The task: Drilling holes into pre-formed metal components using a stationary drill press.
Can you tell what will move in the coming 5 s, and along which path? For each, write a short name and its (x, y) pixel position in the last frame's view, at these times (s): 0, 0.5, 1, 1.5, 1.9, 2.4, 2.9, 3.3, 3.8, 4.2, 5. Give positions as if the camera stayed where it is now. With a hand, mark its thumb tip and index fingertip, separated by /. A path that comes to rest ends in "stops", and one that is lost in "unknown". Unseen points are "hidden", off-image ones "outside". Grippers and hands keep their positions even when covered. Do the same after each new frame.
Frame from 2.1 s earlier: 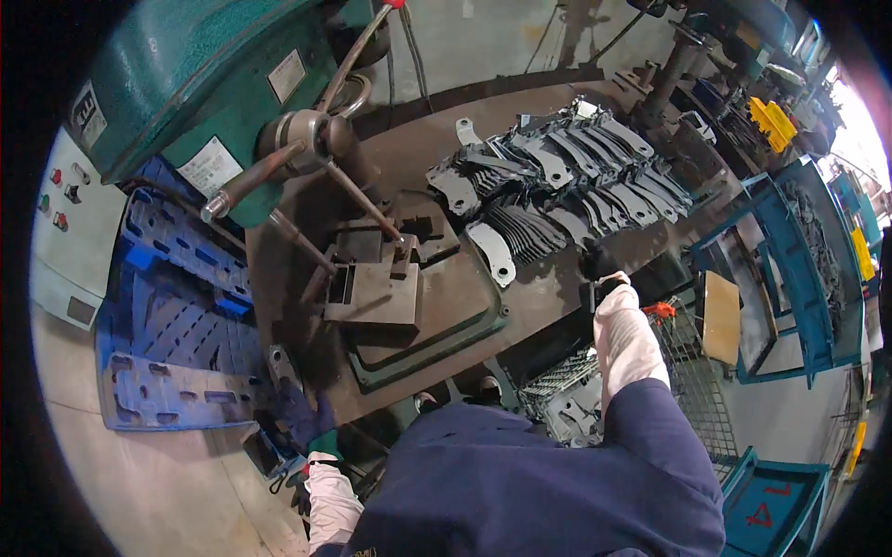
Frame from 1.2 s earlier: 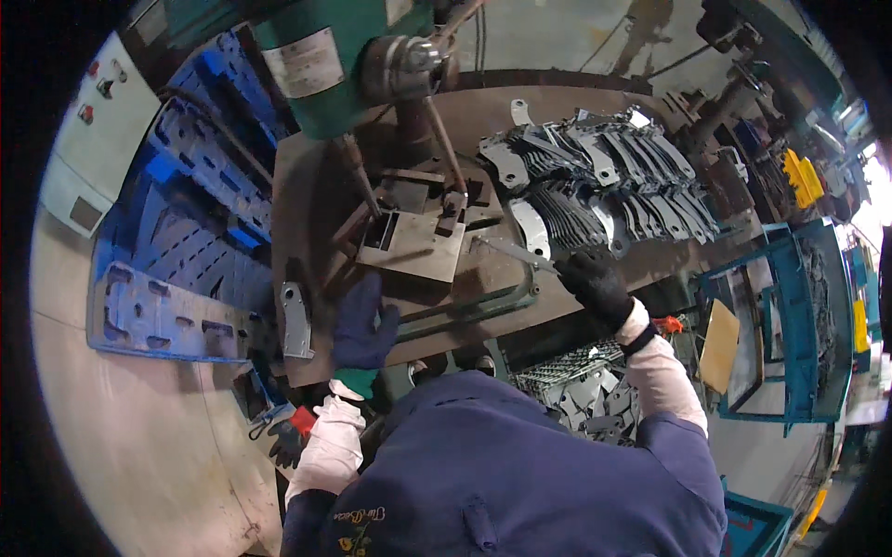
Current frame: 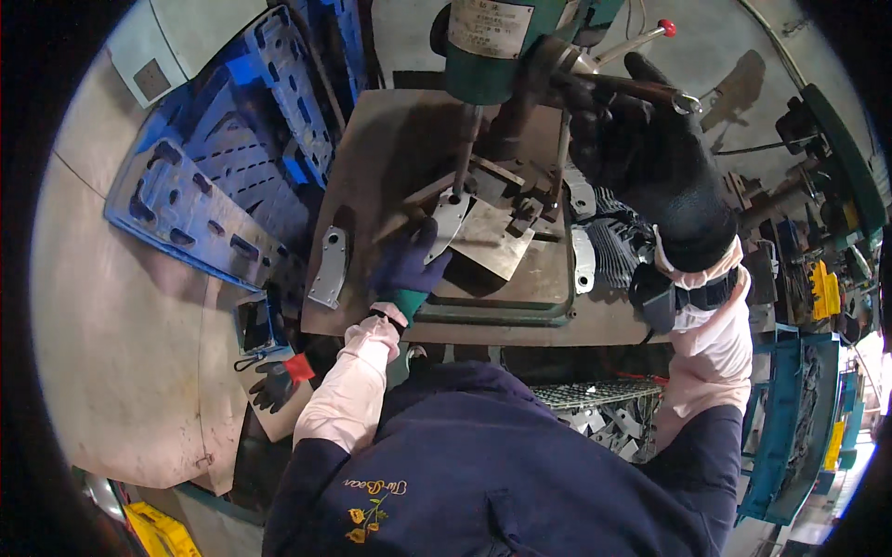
curved gray metal bracket: (445, 230) (445, 226) (445, 228) (447, 227) (448, 224) (447, 225) (435, 229) (449, 225) (448, 224) (439, 233) (337, 261)
left hand: (447, 256)/(433, 222) (444, 252)/(433, 216) (443, 254)/(433, 216) (443, 255)/(434, 217) (443, 254)/(435, 218) (444, 254)/(435, 216) (443, 254)/(432, 220) (445, 253)/(435, 220) (444, 253)/(434, 218) (435, 267)/(427, 234) (350, 290)/(324, 265)
right hand: (645, 70)/(594, 78) (596, 142)/(559, 120) (531, 177)/(521, 185) (543, 165)/(531, 171) (545, 163)/(539, 160) (546, 155)/(541, 153) (563, 125)/(553, 123) (569, 123)/(566, 114) (524, 175)/(513, 179) (611, 88)/(554, 74) (641, 67)/(605, 75)

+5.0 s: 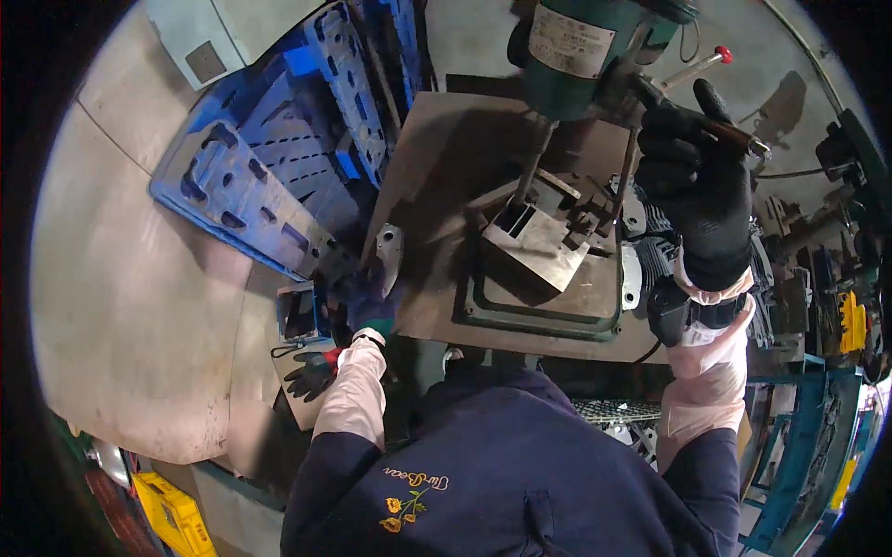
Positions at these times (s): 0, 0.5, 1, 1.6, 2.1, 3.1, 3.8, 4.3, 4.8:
curved gray metal bracket: hidden hidden (677, 295) (670, 283) (564, 301) (503, 229) stops
left hand: (400, 289)/(375, 262) (382, 284)/(360, 263) (387, 294)/(353, 269) (412, 298)/(389, 269) (534, 282)/(560, 277) (500, 260)/(494, 222) stops
right hand: (705, 97)/(677, 104) (728, 234)/(718, 233) (676, 335)/(679, 340) (670, 308)/(672, 304) (623, 311)/(620, 298) (714, 105)/(664, 103) (622, 196)/(599, 196) (595, 192)/(581, 202) (603, 181)/(591, 186)

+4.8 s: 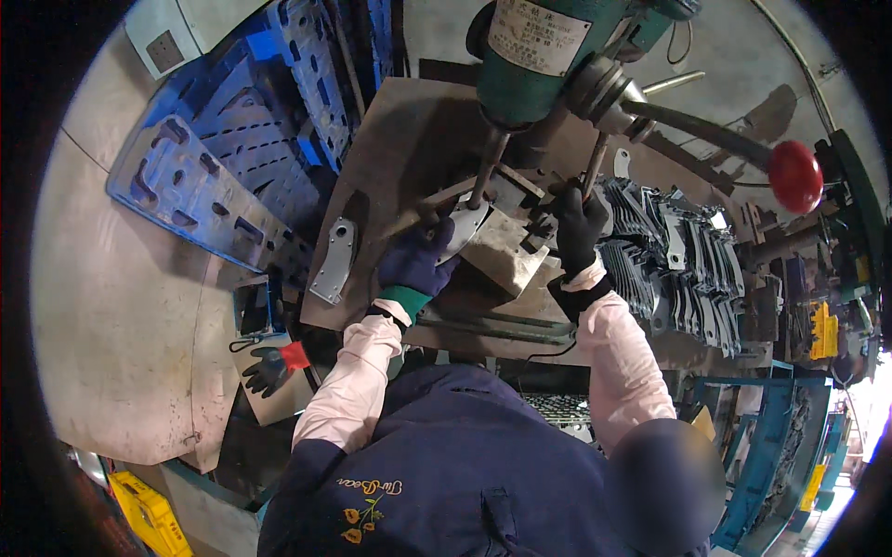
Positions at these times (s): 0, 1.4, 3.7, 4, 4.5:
curved gray metal bracket: (461, 230) (458, 229) (337, 256) (337, 248) (334, 255)
left hand: (452, 262)/(451, 222) (452, 260)/(445, 226) (350, 292)/(326, 261) (351, 279)/(328, 247) (344, 279)/(312, 247)
right hand: (568, 185)/(556, 189) (610, 113)/(615, 110) (682, 211)/(654, 210) (643, 311)/(641, 311) (637, 315)/(640, 316)

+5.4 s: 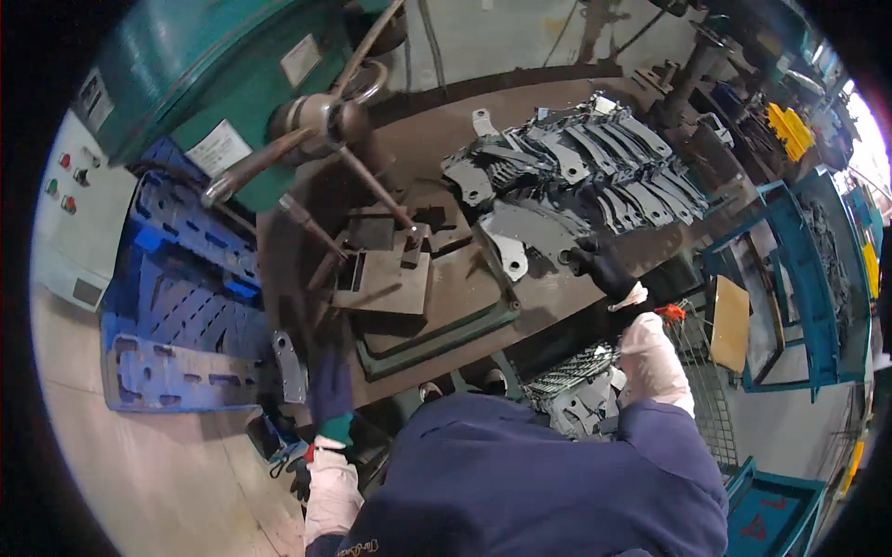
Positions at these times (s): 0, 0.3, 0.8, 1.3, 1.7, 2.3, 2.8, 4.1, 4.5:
three-spoke drill press feed handle: (321, 125) (321, 125) (321, 125) (305, 128) (299, 135) (340, 117) (380, 97) (394, 86) (419, 85)
curved gray metal bracket: (531, 228) (434, 321) (359, 305) (355, 292) (357, 285) (360, 286) (360, 284) (356, 286) (361, 282)
left hand: (347, 370)/(330, 353) (399, 357)/(413, 330) (373, 344)/(349, 313) (364, 320)/(341, 291) (365, 316)/(342, 288) stops
right hand: (572, 253)/(568, 253) (481, 294)/(470, 287) (382, 166)/(349, 205) (314, 87)/(268, 150) (276, 168)/(278, 148) (352, 222)/(327, 249) (380, 211)/(377, 224) (400, 176)/(393, 176) (418, 110)/(419, 95)

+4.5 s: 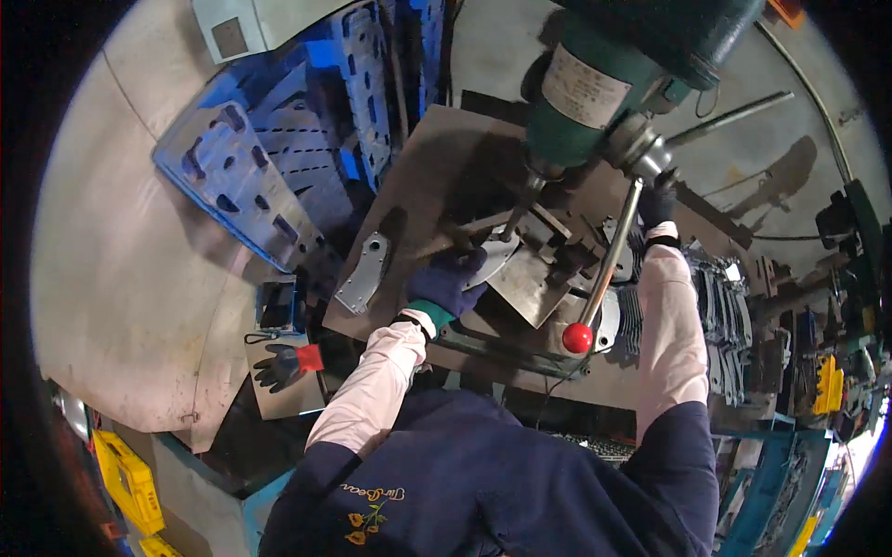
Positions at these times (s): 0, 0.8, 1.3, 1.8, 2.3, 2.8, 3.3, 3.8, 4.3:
curved gray metal bracket: (491, 258) (489, 258) (477, 269) (368, 265) (369, 267) (356, 263) (362, 265) (363, 273) (363, 273)
left hand: (479, 289)/(481, 256) (480, 287)/(480, 253) (462, 307)/(464, 275) (368, 299)/(357, 270) (372, 301)/(358, 272) (344, 280)/(348, 272) (360, 292)/(337, 258) (364, 311)/(337, 280) (388, 305)/(369, 270)
right hand: (637, 175)/(645, 163) (620, 230)/(589, 219) (693, 179)/(653, 159) (710, 156)/(688, 166) (712, 165)/(662, 167) (702, 308)/(699, 305) (639, 361)/(643, 361) (646, 356)/(646, 348) (641, 350)/(640, 344)

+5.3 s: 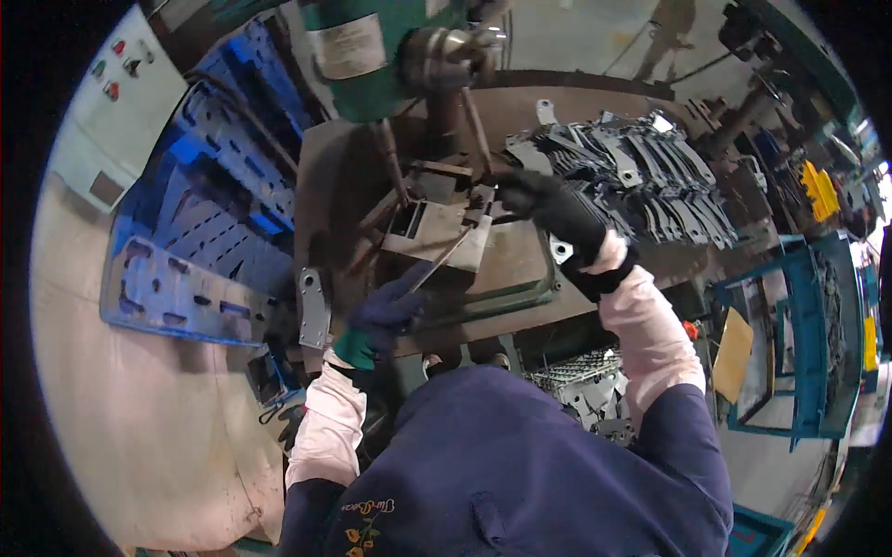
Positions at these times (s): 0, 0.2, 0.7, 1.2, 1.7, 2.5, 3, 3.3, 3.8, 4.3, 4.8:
three-spoke drill press feed handle: (457, 58) (457, 58) (439, 60) (435, 61) (479, 60) (487, 60) (493, 60) (493, 60) (501, 60) (480, 57) (453, 62)
curved gray metal bracket: (443, 260) (407, 263) (405, 237) (406, 235) (409, 233) (408, 233) (408, 233) (405, 234) (404, 236) (408, 232) (390, 280)
left hand: (419, 299)/(425, 280) (411, 297)/(397, 269) (415, 264)/(394, 235) (412, 263)/(392, 232) (413, 263)/(393, 232) (411, 265)/(393, 232) (410, 263)/(394, 230) (411, 265)/(392, 231) (411, 266)/(390, 232) (415, 263)/(395, 229) (398, 319)/(375, 287)
right hand: (506, 198)/(493, 187) (544, 102)/(490, 122) (483, 26)/(448, 59) (463, 159)/(429, 155) (454, 177)/(455, 194) (475, 153)/(468, 158) (487, 139)/(479, 145) (488, 126)/(484, 130) (496, 92)/(500, 91) (455, 173)/(453, 186) (463, 91)/(402, 91)

